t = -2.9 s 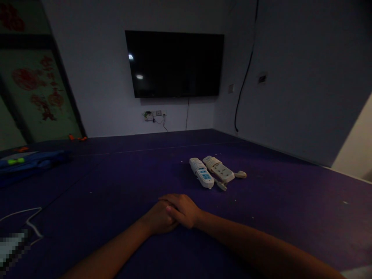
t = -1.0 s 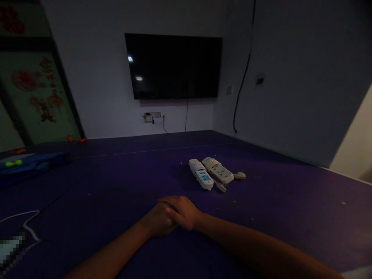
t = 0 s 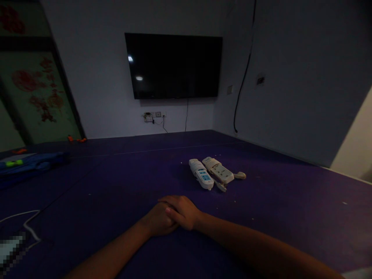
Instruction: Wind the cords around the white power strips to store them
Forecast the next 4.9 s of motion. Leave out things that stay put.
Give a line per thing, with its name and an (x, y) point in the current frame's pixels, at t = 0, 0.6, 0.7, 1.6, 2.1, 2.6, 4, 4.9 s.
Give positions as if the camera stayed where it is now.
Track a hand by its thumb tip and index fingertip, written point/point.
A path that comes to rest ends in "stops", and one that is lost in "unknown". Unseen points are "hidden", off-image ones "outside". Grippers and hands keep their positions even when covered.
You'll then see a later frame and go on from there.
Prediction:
white power strip with blue sockets: (201, 174) (201, 174) (201, 174) (201, 174) (201, 174) (201, 174) (188, 143) (168, 146)
left hand: (182, 222)/(184, 219) (181, 222)/(184, 219) (181, 222)/(184, 220) (182, 222)/(184, 220) (182, 222)/(184, 221) (180, 214)/(182, 213) (157, 139)/(153, 139) (162, 142)/(158, 144)
right hand: (165, 212)/(157, 204) (165, 212)/(157, 204) (165, 212)/(157, 204) (165, 212)/(157, 204) (165, 212)/(157, 204) (173, 191)/(165, 185) (183, 134)/(187, 132) unknown

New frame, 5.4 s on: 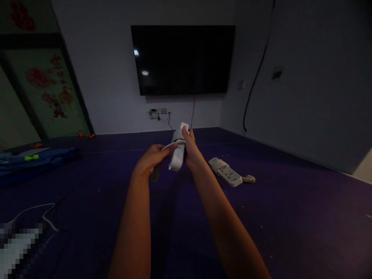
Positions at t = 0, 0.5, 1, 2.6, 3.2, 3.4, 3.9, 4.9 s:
white power strip with blue sockets: (179, 146) (169, 142) (166, 135) hidden (161, 138) (174, 155) (160, 160) (147, 135)
left hand: (178, 143)/(171, 155) (175, 145)/(169, 147) (173, 144)/(165, 139) unknown

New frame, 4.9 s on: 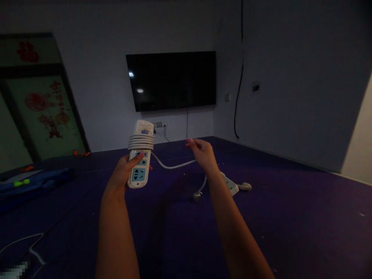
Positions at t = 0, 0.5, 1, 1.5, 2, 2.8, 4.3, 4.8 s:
white power strip with blue sockets: (141, 153) (145, 154) (161, 180) (139, 157) (132, 152) (159, 183) (161, 184) (149, 179)
left hand: (148, 154)/(147, 157) (150, 154)/(149, 159) (163, 186)/(163, 179) (144, 157)/(144, 162) (132, 151)/(140, 156) (161, 188)/(159, 186) (158, 191)/(164, 191) (154, 179)/(152, 178)
right hand: (188, 140)/(185, 144) (162, 188)/(163, 181) (174, 160)/(175, 164) (189, 151)/(185, 155) (172, 194)/(175, 192) (173, 157)/(171, 158) unknown

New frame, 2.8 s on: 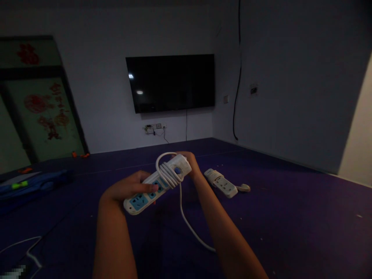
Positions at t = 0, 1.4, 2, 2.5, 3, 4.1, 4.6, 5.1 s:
white power strip with blue sockets: (158, 184) (160, 186) (148, 180) (124, 161) (155, 187) (121, 159) (154, 169) (177, 187)
left hand: (160, 189)/(158, 188) (158, 193)/(163, 193) (154, 181)/(152, 180) (121, 161)/(135, 158) (159, 190)/(155, 188) (125, 154)/(129, 156) (157, 162)/(160, 173) (179, 192)/(181, 190)

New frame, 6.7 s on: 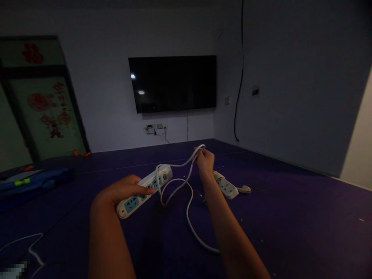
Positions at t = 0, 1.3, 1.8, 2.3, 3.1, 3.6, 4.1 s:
white power strip with blue sockets: (145, 191) (97, 153) (135, 198) (137, 206) (137, 209) (139, 208) (135, 209)
right hand: (198, 146)/(193, 151) (193, 162)/(193, 164) (212, 140)/(208, 147) (232, 127)/(223, 127) (236, 126)/(226, 124) (224, 127)/(215, 126) (201, 132)/(193, 129)

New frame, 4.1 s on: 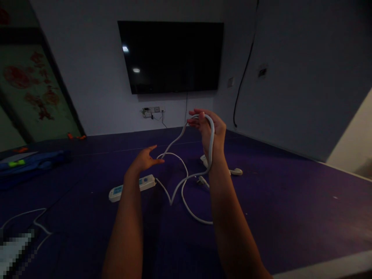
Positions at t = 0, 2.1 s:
right hand: (200, 112)/(191, 109) (190, 151)/(191, 150)

